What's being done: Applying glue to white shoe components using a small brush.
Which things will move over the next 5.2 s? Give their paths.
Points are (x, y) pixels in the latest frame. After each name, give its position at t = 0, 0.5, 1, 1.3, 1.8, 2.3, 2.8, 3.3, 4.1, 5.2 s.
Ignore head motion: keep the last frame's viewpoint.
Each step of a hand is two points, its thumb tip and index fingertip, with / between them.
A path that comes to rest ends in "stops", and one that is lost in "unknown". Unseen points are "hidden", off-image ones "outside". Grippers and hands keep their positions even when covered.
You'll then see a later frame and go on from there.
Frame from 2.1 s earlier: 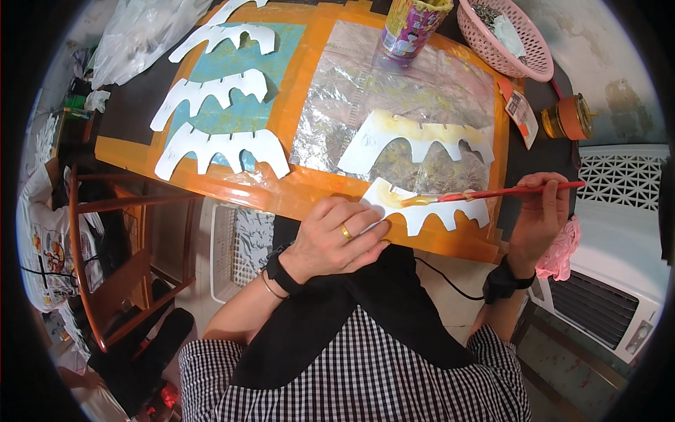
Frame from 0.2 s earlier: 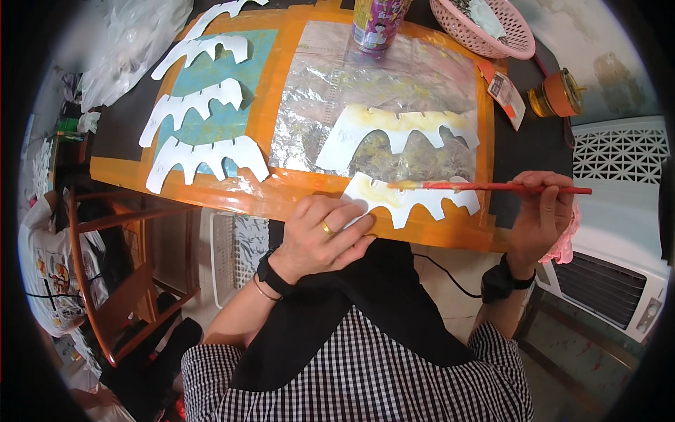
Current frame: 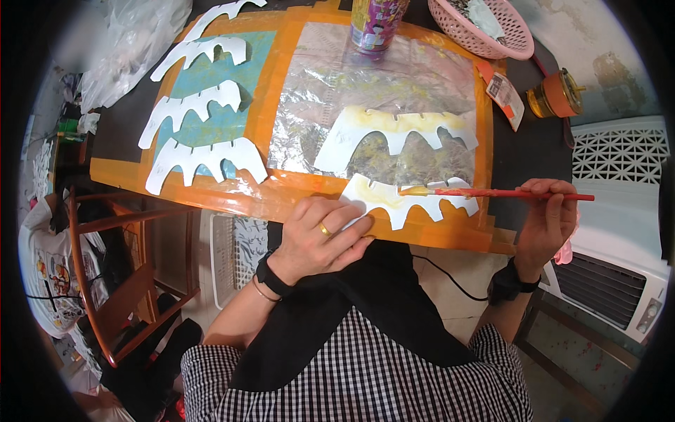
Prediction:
red-handled glue brush: (496, 193) (490, 199) (490, 202) (488, 212) (504, 204) (498, 199) (500, 208) (503, 189) (510, 204) (584, 62)
left hand: (364, 236)/(369, 222) (363, 236)/(368, 222) (362, 235)/(368, 220) (362, 235)/(367, 221) (362, 237)/(368, 222) (365, 241)/(367, 221) (403, 252)/(425, 233) (404, 247)/(426, 224) (402, 246)/(426, 224) (410, 255)/(435, 219)
right hand: (561, 196)/(552, 186) (551, 211)/(545, 198) (549, 210)/(545, 208) (544, 216)/(541, 213) (559, 214)/(557, 210) (553, 209)/(550, 206) (557, 212)/(551, 206) (556, 187)/(547, 183) (554, 212)/(554, 206) (648, 117)/(641, 100)

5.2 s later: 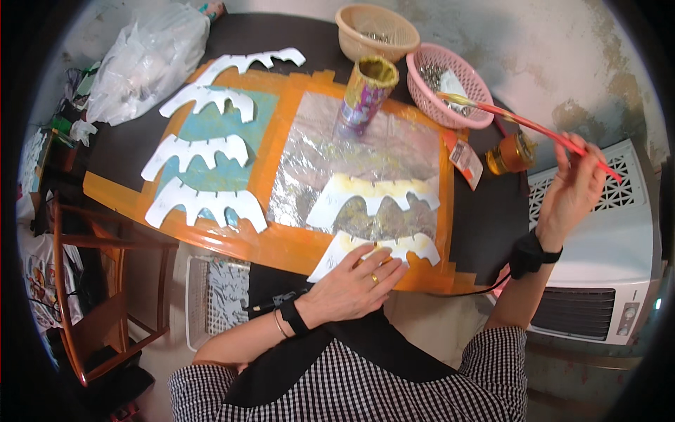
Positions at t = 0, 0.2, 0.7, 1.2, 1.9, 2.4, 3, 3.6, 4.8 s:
red-handled glue brush: (533, 126) (490, 66) (461, 48) (493, 112) (477, 225) (476, 233) (459, 225) (459, 235) (465, 251)
left hand: (383, 298)/(404, 266) (384, 299)/(404, 267) (385, 296)/(403, 268) (380, 298)/(398, 270) (379, 296)/(396, 271) (377, 296)/(395, 272) (378, 295)/(396, 270) (377, 296)/(397, 273) (378, 292)/(392, 277)
right hand: (591, 157)/(585, 144) (534, 65)/(528, 55) (495, 33)/(488, 31) (544, 109)/(535, 107) (518, 207)/(510, 209) (517, 216)/(511, 216) (505, 211)/(499, 210) (506, 218)/(498, 217) (509, 247)/(507, 246)

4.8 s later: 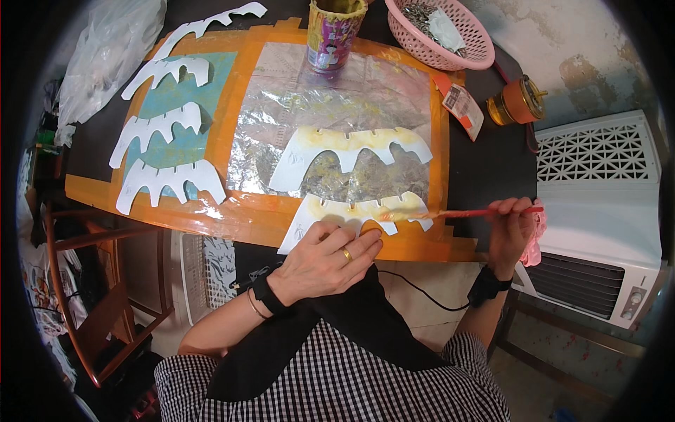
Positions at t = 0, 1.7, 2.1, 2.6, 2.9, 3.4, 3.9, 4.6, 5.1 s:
red-handled glue brush: (464, 213) (441, 213) (441, 206) (421, 192) (413, 198) (406, 212) (403, 213) (395, 194) (445, 146)
left hand: (363, 261)/(378, 245) (350, 271)/(363, 255) (350, 270)/(364, 252) (349, 269)/(362, 253) (348, 269)/(361, 252) (349, 267)/(362, 251) (345, 264)/(364, 251) (350, 263)/(364, 251) (351, 264)/(366, 252)
right hand: (515, 211)/(514, 210) (499, 207)/(496, 205) (499, 202)/(498, 201) (482, 191)/(478, 189) (474, 196)/(472, 194) (466, 205)/(464, 203) (463, 207)/(459, 203) (450, 190)/(443, 185) (517, 189)/(511, 169)

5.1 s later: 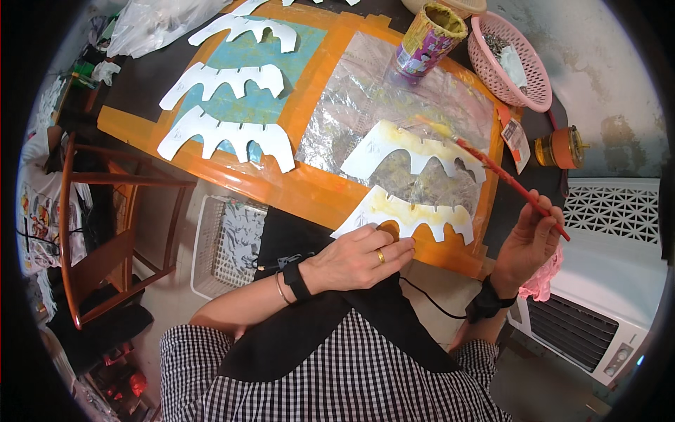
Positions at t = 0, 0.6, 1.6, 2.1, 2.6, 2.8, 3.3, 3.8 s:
red-handled glue brush: (500, 172) (579, 101) (570, 57) (489, 189) (469, 204) (476, 211) (468, 204) (480, 198)
right hand: (552, 224)/(550, 206) (635, 150)/(634, 130) (618, 70)/(611, 54) (550, 190)/(547, 179) (526, 201)/(522, 192) (532, 207)/(528, 198) (527, 198)/(522, 190) (540, 200)/(536, 192)

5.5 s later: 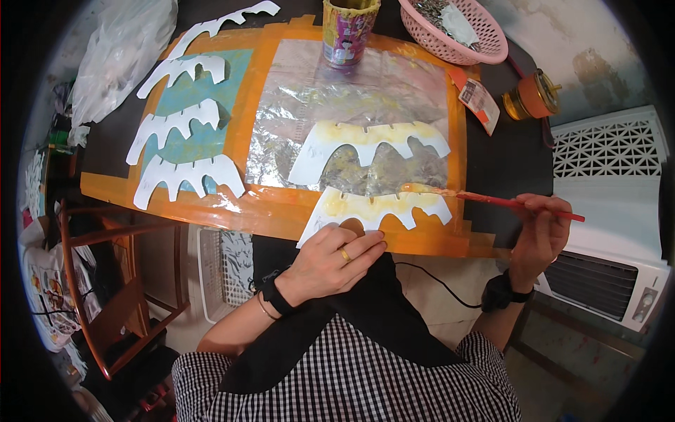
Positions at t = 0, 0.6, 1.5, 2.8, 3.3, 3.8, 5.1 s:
red-handled glue brush: (493, 200) (483, 215) (503, 212) (534, 189) (576, 145) (548, 134) (544, 141)
white scalloped shoe piece: (371, 208) (371, 208) (371, 208) (371, 208) (373, 206) (387, 207) (360, 86)
right hand: (547, 208)/(546, 199) (539, 225)/(540, 221) (553, 231)/(554, 230) (578, 244)/(577, 240) (587, 192)/(589, 186) (568, 172)/(568, 165) (560, 172)/(559, 162)

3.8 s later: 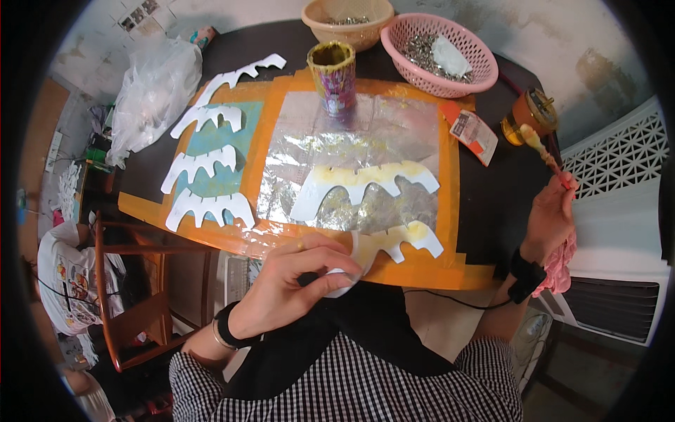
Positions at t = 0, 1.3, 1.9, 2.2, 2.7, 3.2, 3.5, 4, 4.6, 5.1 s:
red-handled glue brush: (548, 158) (549, 167) (501, 91) (424, 11) (376, 10) (404, 8) (424, 12) (463, 8) outside (483, 104)
white scalloped shoe piece: (371, 245) (353, 136) stops
white scalloped shoe piece: (210, 204) (210, 204) (220, 200) (305, 277) (377, 247) (371, 243) stops
left hand: (345, 283)/(352, 263) (266, 168)/(263, 154) (190, 210)/(185, 206) (265, 274)/(272, 251) (338, 245)/(340, 234) (336, 239)/(334, 232) (335, 236)/(334, 229) (335, 237)/(336, 226) (334, 249)/(333, 236) (330, 257)/(331, 245)
right hand: (573, 195)/(572, 188) (569, 196)/(566, 186) (578, 114)/(571, 95) outside outside outside outside outside outside (572, 88)/(558, 86)

